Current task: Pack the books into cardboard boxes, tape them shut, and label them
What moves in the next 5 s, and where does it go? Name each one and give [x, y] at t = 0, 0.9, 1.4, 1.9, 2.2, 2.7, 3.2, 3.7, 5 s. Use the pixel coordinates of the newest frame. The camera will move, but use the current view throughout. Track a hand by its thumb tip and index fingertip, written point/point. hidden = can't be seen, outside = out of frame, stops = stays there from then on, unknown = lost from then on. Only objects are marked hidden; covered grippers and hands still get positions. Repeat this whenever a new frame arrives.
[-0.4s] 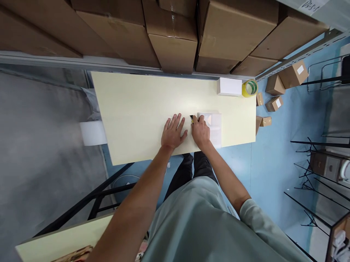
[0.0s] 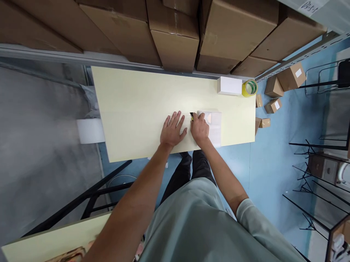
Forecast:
yellow and black utility knife: [193, 117] [194, 118] [195, 117] [195, 123] [196, 128] [197, 139] [197, 149] [198, 159] outside
right hand: [193, 121]/[193, 116] [193, 122]/[194, 116] [193, 123]/[194, 116] [195, 126]/[194, 122] [199, 131]/[195, 126] [200, 142]/[195, 137] [199, 152]/[195, 147] [198, 160]/[195, 153] [247, 44]/[244, 34]

